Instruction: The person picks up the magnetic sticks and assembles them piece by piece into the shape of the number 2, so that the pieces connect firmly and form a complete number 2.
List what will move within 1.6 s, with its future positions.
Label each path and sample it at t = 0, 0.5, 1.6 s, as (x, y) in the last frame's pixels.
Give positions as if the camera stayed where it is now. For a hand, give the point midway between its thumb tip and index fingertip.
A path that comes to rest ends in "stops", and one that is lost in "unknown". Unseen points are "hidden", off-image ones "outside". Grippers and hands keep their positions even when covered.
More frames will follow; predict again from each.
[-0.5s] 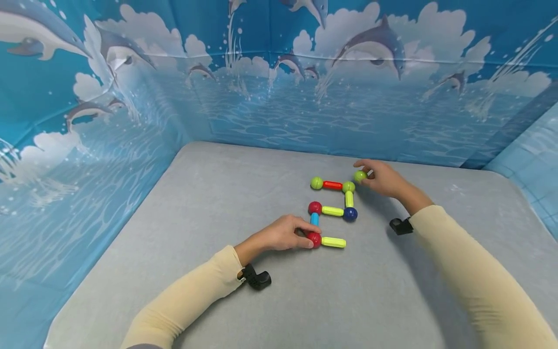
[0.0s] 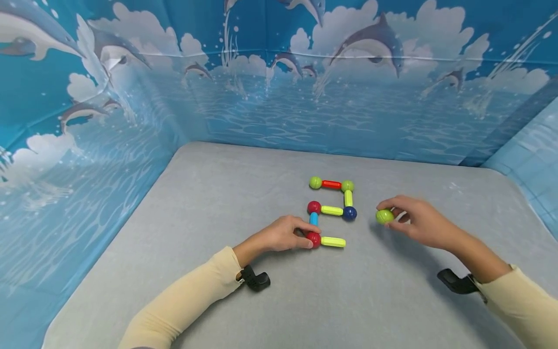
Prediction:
green magnetic ball: (384, 217) (384, 239) (357, 245)
right hand: (389, 218) (390, 241) (364, 246)

